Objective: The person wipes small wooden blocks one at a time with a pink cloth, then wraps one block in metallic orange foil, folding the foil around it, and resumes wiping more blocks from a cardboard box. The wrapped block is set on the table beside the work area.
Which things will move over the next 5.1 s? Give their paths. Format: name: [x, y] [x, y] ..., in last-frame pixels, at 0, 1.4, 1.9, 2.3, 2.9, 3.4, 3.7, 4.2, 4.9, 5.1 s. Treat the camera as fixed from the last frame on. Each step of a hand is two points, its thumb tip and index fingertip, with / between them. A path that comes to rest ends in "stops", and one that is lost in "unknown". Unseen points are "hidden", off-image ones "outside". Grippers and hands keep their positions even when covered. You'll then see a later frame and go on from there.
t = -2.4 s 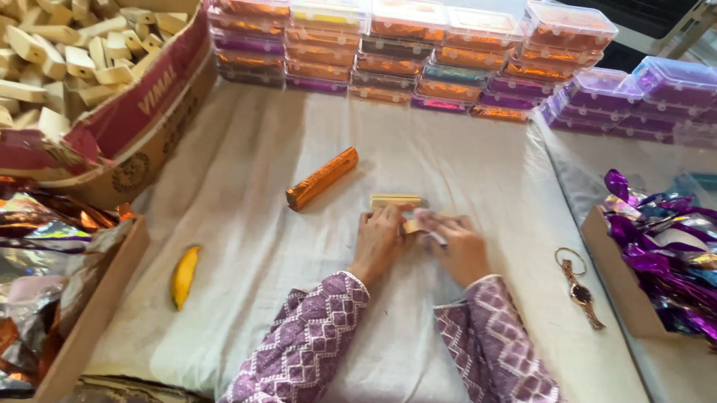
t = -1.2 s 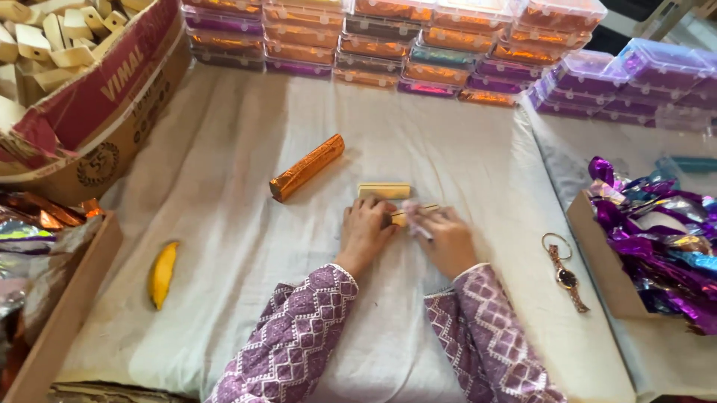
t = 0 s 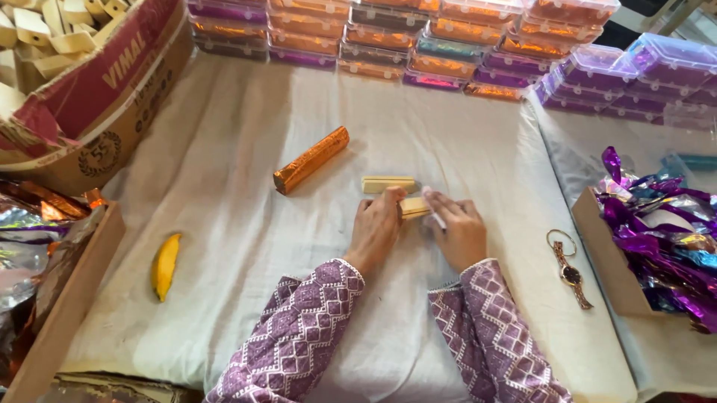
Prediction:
small wooden block: [413, 207] [413, 209] [416, 210] [412, 216] [408, 218] [417, 217] [434, 210] [449, 205] [466, 200] [465, 197]
pink cloth: [434, 209] [431, 210] [433, 209] [434, 216] [421, 226] [437, 221] [418, 222] [440, 226] [477, 209] [478, 203]
left hand: [398, 211]/[400, 195] [399, 223]/[403, 201] [412, 226]/[405, 206] [399, 219]/[411, 192] [408, 221]/[404, 214] [413, 231]/[411, 207] [412, 229]/[411, 195] [415, 232]/[428, 219] [382, 204]/[372, 169] [380, 205]/[375, 185]
right hand: [429, 221]/[424, 196] [427, 222]/[424, 199] [434, 221]/[427, 196] [431, 224]/[424, 202] [426, 232]/[418, 214] [437, 229]/[428, 213] [426, 234]/[415, 212] [426, 230]/[425, 200] [468, 208]/[483, 182] [458, 209]/[482, 190]

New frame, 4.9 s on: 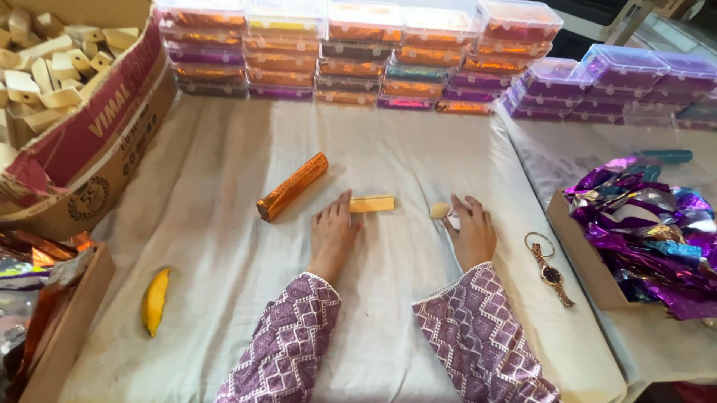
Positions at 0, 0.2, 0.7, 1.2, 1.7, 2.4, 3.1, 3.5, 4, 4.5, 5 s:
small wooden block: [371, 204] [375, 207] [404, 223] [393, 230] [396, 224] [392, 226] [392, 220] [394, 220] [387, 221] [386, 226] [392, 228]
pink cloth: [454, 218] [455, 212] [387, 233] [410, 221] [415, 214] [403, 217] [413, 217] [416, 216] [407, 215] [395, 218] [409, 216]
left hand: [362, 222]/[349, 189] [361, 222]/[355, 204] [385, 242]/[377, 212] [381, 240]/[379, 209] [382, 238]/[378, 221] [382, 238]/[376, 221] [386, 223]/[379, 207] [387, 232]/[378, 214] [379, 233]/[368, 209] [379, 238]/[374, 210] [388, 237]/[383, 224]
right hand: [445, 217]/[457, 192] [436, 219]/[457, 199] [396, 241]/[390, 226] [409, 241]/[400, 222] [415, 236]/[405, 216] [409, 238]/[398, 221] [416, 234]/[408, 212] [415, 231]/[407, 214] [408, 237]/[399, 218] [402, 241]/[393, 222] [411, 233]/[404, 211]

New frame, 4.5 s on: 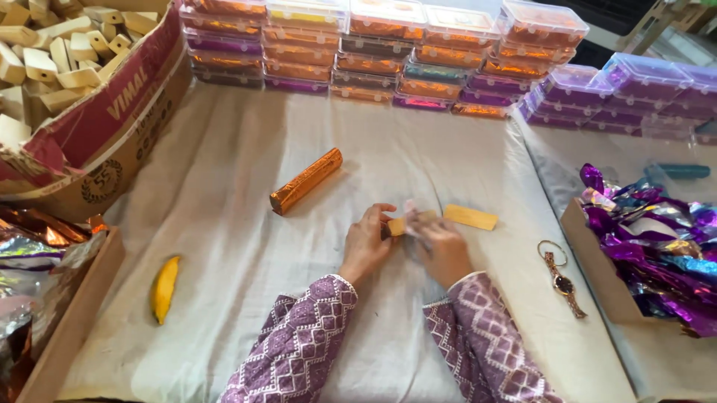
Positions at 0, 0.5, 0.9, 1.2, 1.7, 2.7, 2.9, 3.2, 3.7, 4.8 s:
small wooden block: [401, 225] [407, 227] [405, 223] [399, 225] [404, 222] [409, 222] [404, 225] [413, 224] [410, 212] [422, 221]
pink cloth: [411, 217] [426, 216] [426, 219] [413, 220] [425, 217] [402, 223] [421, 219] [397, 232] [445, 222] [440, 239]
left hand: [394, 237]/[390, 208] [403, 237]/[399, 223] [400, 241]/[394, 216] [396, 240]/[391, 210] [393, 238]/[384, 223] [382, 231]/[387, 213] [383, 230]/[391, 214] [384, 233]/[393, 216] [396, 228]/[394, 207] [425, 249]/[416, 194]
right hand: [417, 241]/[409, 222] [427, 233]/[421, 211] [426, 234]/[418, 219] [420, 240]/[412, 224] [423, 235]/[414, 217] [412, 242]/[402, 220] [420, 236]/[414, 217] [411, 247]/[401, 228] [453, 212]/[453, 194] [441, 215]/[431, 213]

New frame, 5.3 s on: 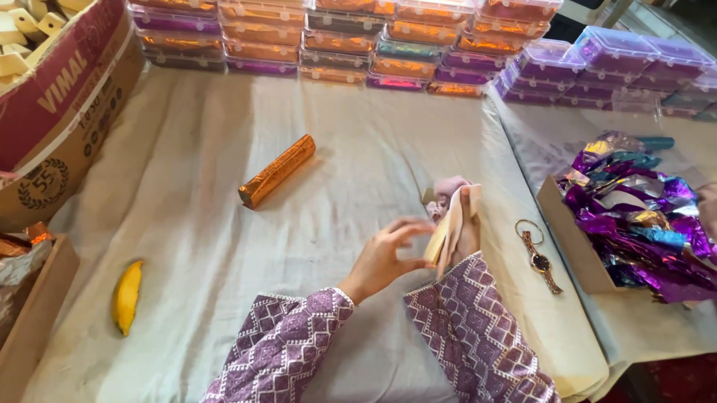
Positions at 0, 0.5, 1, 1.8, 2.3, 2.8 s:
small wooden block: [475, 194] [475, 194] [467, 196] [455, 198] [407, 208] [399, 204]
small wooden block: [438, 240] [394, 195] [371, 205] [367, 206] [371, 201] [377, 208]
pink cloth: [450, 205] [410, 214] [445, 175] [473, 172] stops
left hand: [430, 263]/[433, 227] [401, 223]/[384, 187] [359, 198]/[357, 199] [359, 195]/[354, 197] [362, 188]/[356, 188] [379, 198]/[369, 192]
right hand: [460, 190]/[449, 186] [412, 204]/[402, 201] [443, 180]/[465, 165] [442, 202]/[443, 188] [401, 190]/[395, 186] [397, 197]/[388, 187]

